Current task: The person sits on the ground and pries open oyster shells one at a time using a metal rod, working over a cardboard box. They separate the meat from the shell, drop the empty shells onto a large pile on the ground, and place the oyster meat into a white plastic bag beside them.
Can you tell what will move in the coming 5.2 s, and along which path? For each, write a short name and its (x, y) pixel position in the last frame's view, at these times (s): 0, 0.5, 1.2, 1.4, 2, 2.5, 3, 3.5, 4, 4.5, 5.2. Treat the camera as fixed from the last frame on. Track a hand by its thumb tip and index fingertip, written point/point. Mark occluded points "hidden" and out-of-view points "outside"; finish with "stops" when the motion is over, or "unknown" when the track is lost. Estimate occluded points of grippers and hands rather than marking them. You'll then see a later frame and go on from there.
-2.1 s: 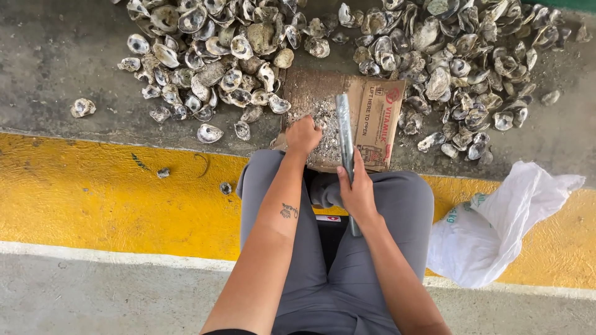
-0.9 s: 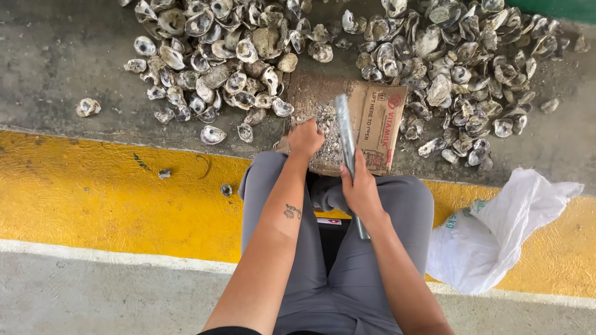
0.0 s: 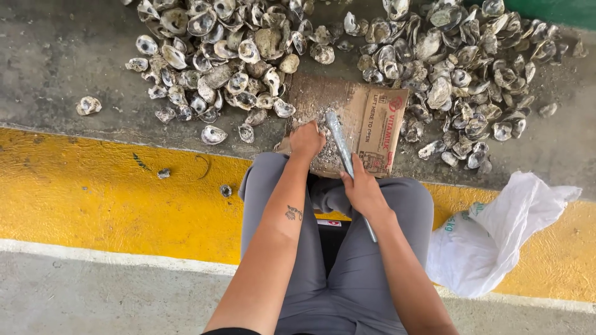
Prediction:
metal rod: (353, 176) (356, 168) (357, 175) (356, 172) (360, 175) (377, 179) (371, 179) (411, 181) (491, 152) (470, 150) (468, 146)
small dark oyster shell: (320, 131) (322, 129) (322, 133) (322, 131) (320, 128) (322, 128) (321, 130) (292, 117) hidden hidden hidden
left hand: (321, 135)/(315, 129) (321, 134)/(316, 127) (322, 135)/(316, 130) (322, 135)/(317, 128) (322, 131)/(315, 125) (317, 138)/(318, 122) (318, 132)/(312, 127) (291, 104)/(286, 97) (324, 120)/(321, 114) (330, 136)/(329, 130) (331, 142)/(329, 136)
right hand: (344, 172)/(355, 152) (348, 167)/(361, 145) (347, 171)/(361, 150) (346, 170)/(362, 150) (350, 172)/(364, 154) (368, 171)/(374, 163) (362, 173)/(373, 159) (406, 168)/(400, 164) (474, 155)/(493, 151) (454, 150)/(474, 145) (453, 147)/(468, 142)

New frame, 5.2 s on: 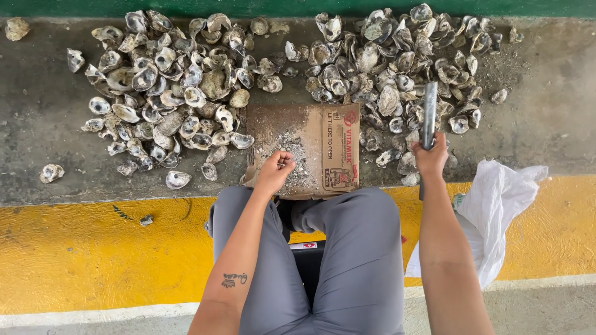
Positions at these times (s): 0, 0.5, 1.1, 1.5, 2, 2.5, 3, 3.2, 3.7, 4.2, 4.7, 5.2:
metal rod: (427, 140) (379, 126) (347, 162) (327, 185) (317, 194) (318, 187) (319, 188) (317, 191) (319, 187) (315, 192) (315, 190) (317, 186)
rough greenish-gray oyster shell: (416, 141) (358, 145) (296, 142) (282, 145) stops
left hand: (294, 163)/(291, 158) (338, 177)/(337, 144) (287, 146)/(293, 141) (289, 155)/(269, 136) (286, 157)/(276, 139) stops
right hand: (413, 144)/(426, 137) (364, 135)/(365, 121) (344, 149)/(334, 145) (323, 180)/(323, 176) (305, 189)/(312, 182) (308, 185)/(318, 174) stops

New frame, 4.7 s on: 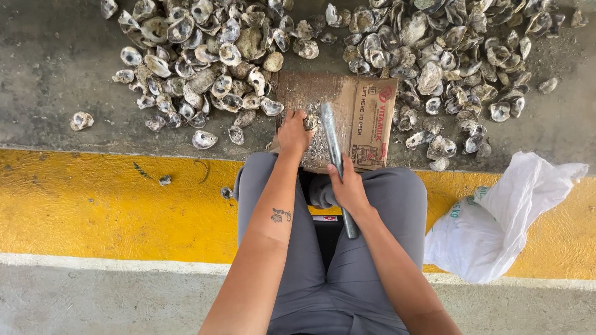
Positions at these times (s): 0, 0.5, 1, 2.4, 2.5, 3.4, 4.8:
metal rod: (339, 170) (342, 167) (338, 173) (338, 172) (339, 171) (353, 159) (477, 171)
rough greenish-gray oyster shell: (310, 123) (309, 122) (310, 123) (309, 122) (310, 123) (308, 104) hidden
left hand: (309, 135)/(303, 117) (309, 135)/(303, 117) (309, 136)/(303, 117) (310, 135)/(304, 117) (310, 135)/(303, 117) (301, 107)/(306, 101) (305, 159)/(330, 133)
right hand: (329, 165)/(340, 155) (332, 164)/(343, 153) (329, 168)/(342, 156) (329, 165)/(342, 154) (329, 165)/(340, 154) (347, 152)/(349, 151) (457, 169)/(472, 174)

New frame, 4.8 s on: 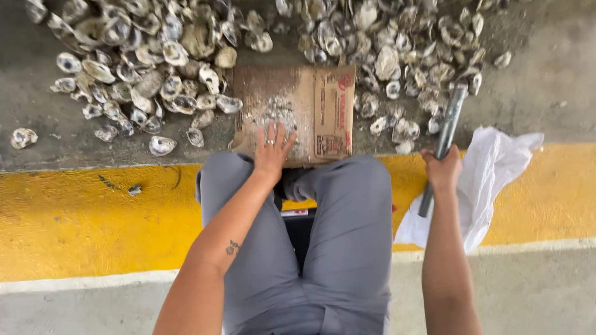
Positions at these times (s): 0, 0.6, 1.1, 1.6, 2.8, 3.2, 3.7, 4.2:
metal rod: (442, 151) (432, 140) (451, 109) (435, 107) (313, 102) (311, 127) (305, 166) (298, 168)
gray and white oyster shell: hidden (420, 136) (427, 120) (421, 110) (281, 108) (276, 128) (259, 129) (262, 120)
left hand: (273, 160)/(294, 131) (267, 166)/(281, 140) (264, 121)/(269, 114) (273, 150)/(280, 142) (246, 114)/(250, 102) (265, 127)/(272, 119) (270, 124)/(251, 118) (268, 131)/(249, 121)
right hand: (423, 151)/(437, 154) (415, 136)/(426, 134) (432, 112)/(445, 111) (420, 107)/(433, 108) (297, 110)/(305, 97) (297, 125)/(300, 119) (292, 156)/(297, 150) (285, 162)/(296, 147)

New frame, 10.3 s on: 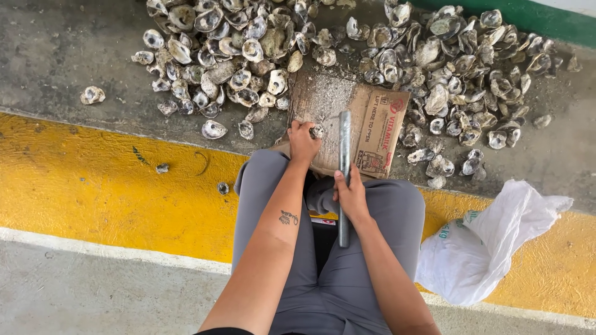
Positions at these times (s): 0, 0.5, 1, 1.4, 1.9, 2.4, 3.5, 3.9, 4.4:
metal rod: (345, 179) (340, 183) (341, 178) (342, 180) (341, 181) (340, 183) (359, 174) (492, 118) (480, 72)
gray and white oyster shell: (316, 132) (314, 132) (316, 131) (315, 132) (316, 132) (315, 132) (302, 99) (293, 63) (293, 63)
left hand: (317, 139)/(313, 124) (318, 141)/(313, 124) (318, 141)/(314, 125) (317, 140)/(313, 125) (316, 142)/(313, 125) (318, 140)/(312, 124) (309, 103)/(304, 95) (321, 133)/(314, 123) (328, 138)/(321, 125)
right hand: (336, 173)/(345, 162) (333, 174)/(339, 165) (332, 173)/(342, 162) (332, 175)/(342, 164) (330, 174)/(343, 163) (329, 176)/(341, 164) (355, 165)/(355, 159) (463, 111)/(478, 110) (457, 78)/(475, 73)

